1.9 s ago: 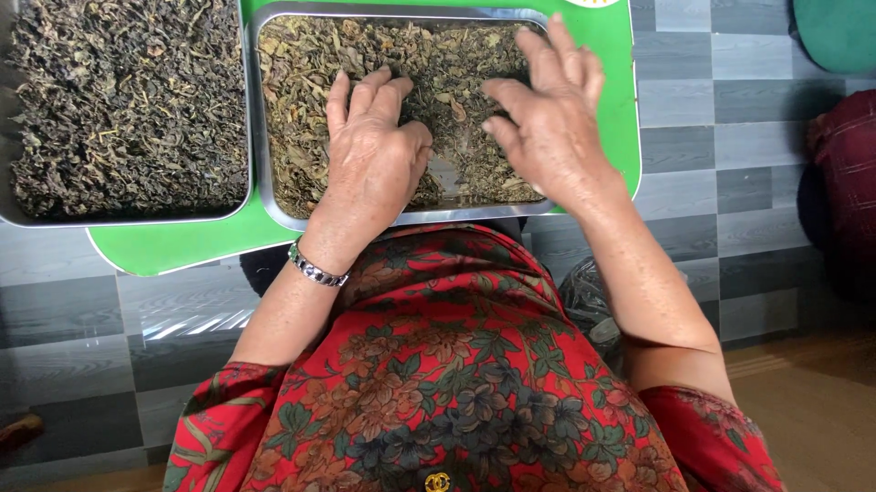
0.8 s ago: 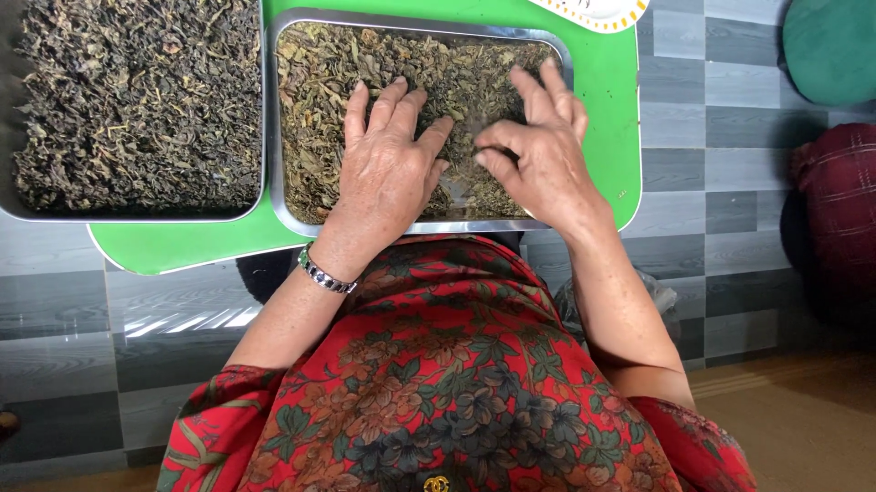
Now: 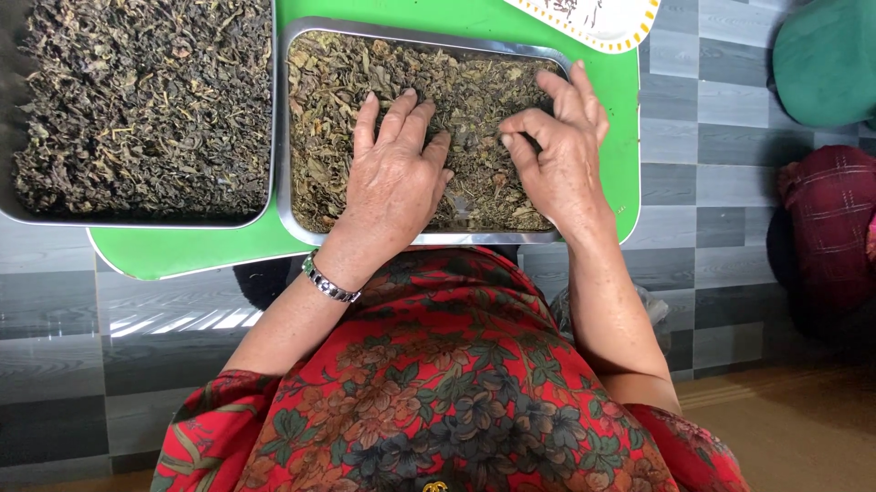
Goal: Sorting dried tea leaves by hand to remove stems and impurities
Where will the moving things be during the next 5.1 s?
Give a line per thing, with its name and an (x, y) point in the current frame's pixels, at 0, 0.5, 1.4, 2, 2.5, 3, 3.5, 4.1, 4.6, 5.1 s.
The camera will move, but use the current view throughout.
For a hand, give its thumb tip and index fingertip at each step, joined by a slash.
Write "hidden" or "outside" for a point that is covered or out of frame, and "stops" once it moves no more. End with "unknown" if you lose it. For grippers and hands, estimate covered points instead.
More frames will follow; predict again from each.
left hand: (446, 173)/(445, 132) (451, 165)/(440, 173) (451, 173)/(446, 166) (501, 171)/(508, 142) (483, 159)/(498, 139) (365, 104)/(369, 92) (82, 90)/(58, 70) (364, 124)/(363, 119) (418, 146)/(424, 144) (477, 173)/(484, 158)
right hand: (505, 138)/(502, 130) (493, 155)/(491, 152) (487, 159)/(479, 154) (500, 161)/(508, 157) (508, 158)/(504, 150) (518, 155)/(513, 148) (482, 175)/(484, 172) (480, 186)/(473, 174) (475, 186)/(478, 176) (502, 158)/(504, 160)

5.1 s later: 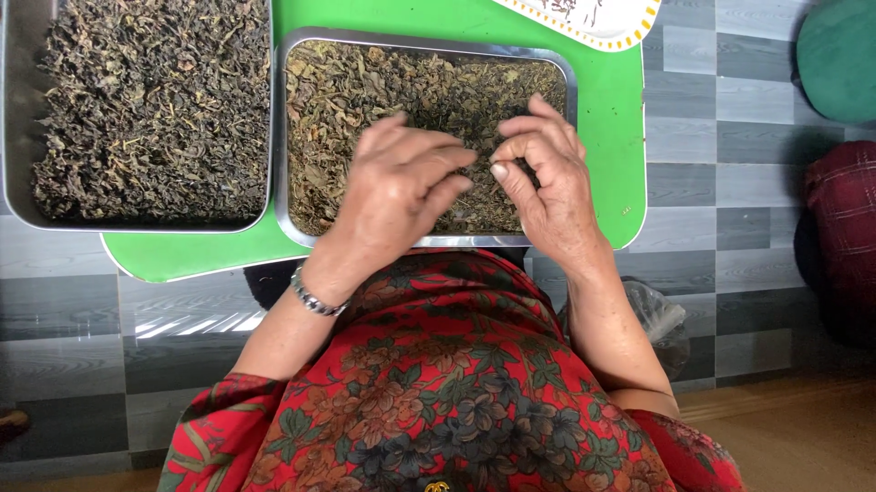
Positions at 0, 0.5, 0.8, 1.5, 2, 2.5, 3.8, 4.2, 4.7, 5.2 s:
left hand: (467, 177)/(473, 161) (490, 180)/(490, 174) (486, 172)/(486, 171) (52, 129)/(40, 125) (327, 130)/(322, 117) (438, 190)/(436, 174) (449, 202)/(444, 192) (449, 200)/(443, 192) (450, 200)/(444, 192) (453, 194)/(452, 187)
right hand: (494, 162)/(496, 163) (496, 168)/(489, 177) (502, 170)/(484, 175) (484, 194)/(473, 168) (512, 164)/(511, 144) (499, 157)/(488, 127) (494, 182)/(495, 182) (472, 183)/(478, 171) (470, 182)/(477, 180) (488, 169)/(490, 173)

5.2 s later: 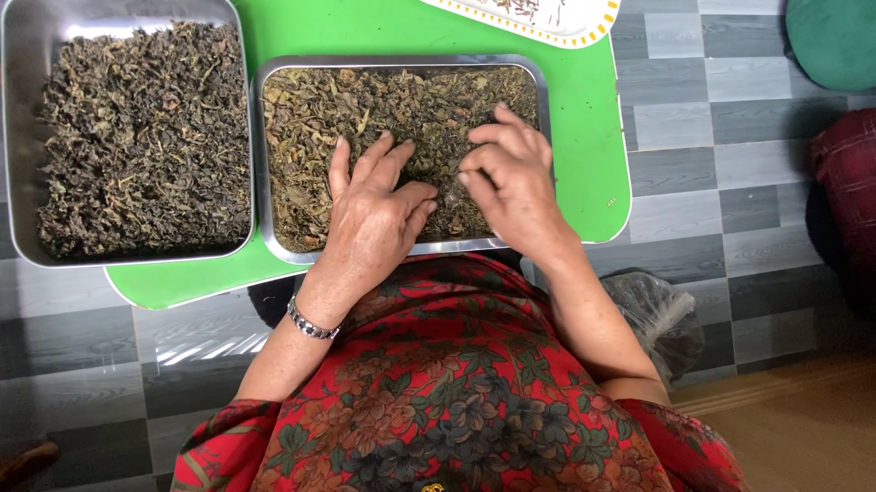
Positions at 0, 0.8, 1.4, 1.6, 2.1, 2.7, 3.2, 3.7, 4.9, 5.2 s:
light brown dried tea leaf: hidden hidden hidden hidden hidden (454, 221) (453, 219) (452, 172) stops
left hand: (432, 201)/(431, 194) (450, 195)/(450, 180) (465, 195)/(466, 184) (461, 188)/(461, 184) (450, 179)/(457, 177) (218, 141)/(212, 144) (166, 153)/(145, 139) (427, 202)/(426, 189) (411, 185)/(412, 164) (411, 184)/(412, 165)
right hand: (464, 173)/(466, 177) (472, 180)/(471, 181) (468, 184)/(471, 186) (466, 183)/(466, 186) (466, 186)/(458, 185) (488, 184)/(482, 174) (466, 218)/(451, 202) (461, 178)/(470, 176) stops

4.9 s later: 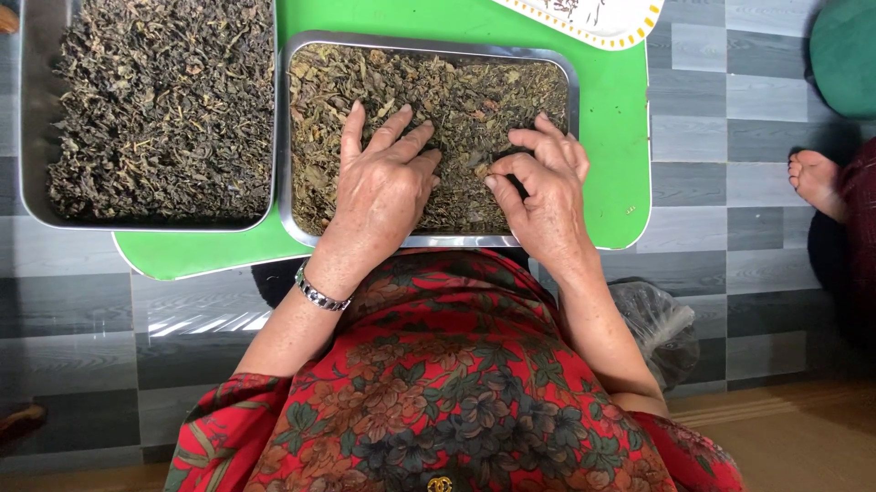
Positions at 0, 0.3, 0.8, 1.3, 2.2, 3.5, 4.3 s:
left hand: (434, 178)/(437, 157) (434, 177)/(437, 158) (440, 178)/(436, 156) (458, 217)/(452, 149) (482, 199)/(482, 173) (444, 176)/(450, 164) (466, 194)/(475, 182)
right hand: (489, 177)/(496, 175) (489, 174)/(495, 171) (484, 200)/(493, 191) (482, 176)/(492, 172) (522, 155)/(510, 154) (531, 154)/(512, 157) (547, 158)/(517, 150)

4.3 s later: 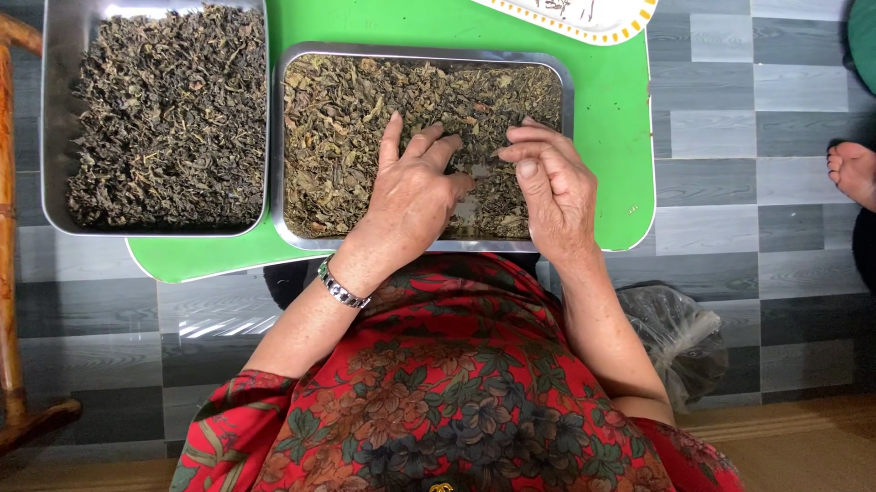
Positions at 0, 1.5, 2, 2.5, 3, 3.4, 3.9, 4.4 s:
left hand: (458, 198)/(467, 186) (442, 172)/(445, 166) (425, 170)/(433, 181) (477, 193)/(474, 177) (481, 207)/(494, 170) (517, 227)/(530, 180) (486, 196)/(491, 175) (459, 194)/(466, 190)
right hand: (527, 159)/(501, 153) (524, 161)/(498, 159) (520, 160)/(497, 162) (527, 159)/(501, 156) (546, 165)/(511, 143) (621, 172)/(565, 115) (641, 165)/(585, 114) (660, 173)/(605, 128)

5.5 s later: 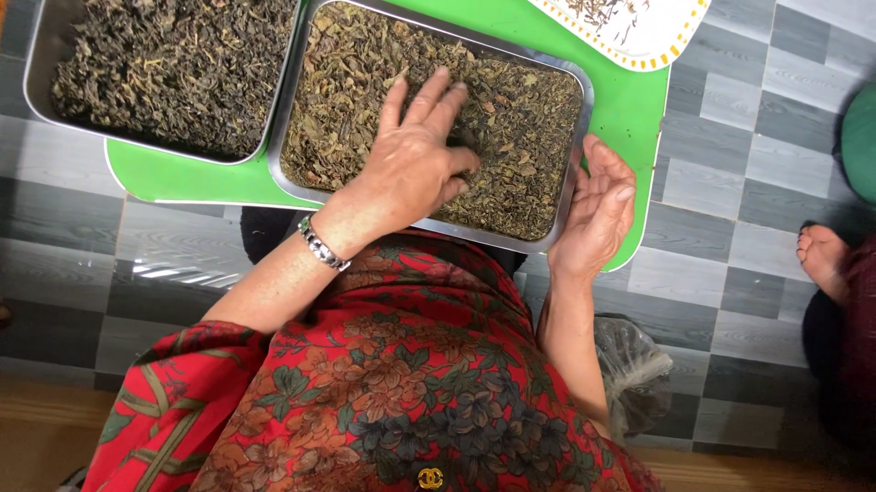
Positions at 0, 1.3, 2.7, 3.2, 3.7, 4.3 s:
left hand: (461, 191)/(474, 168) (476, 149)/(469, 148) (398, 111)/(405, 132) (478, 170)/(477, 188) (473, 106)/(483, 108) (469, 97)/(469, 98)

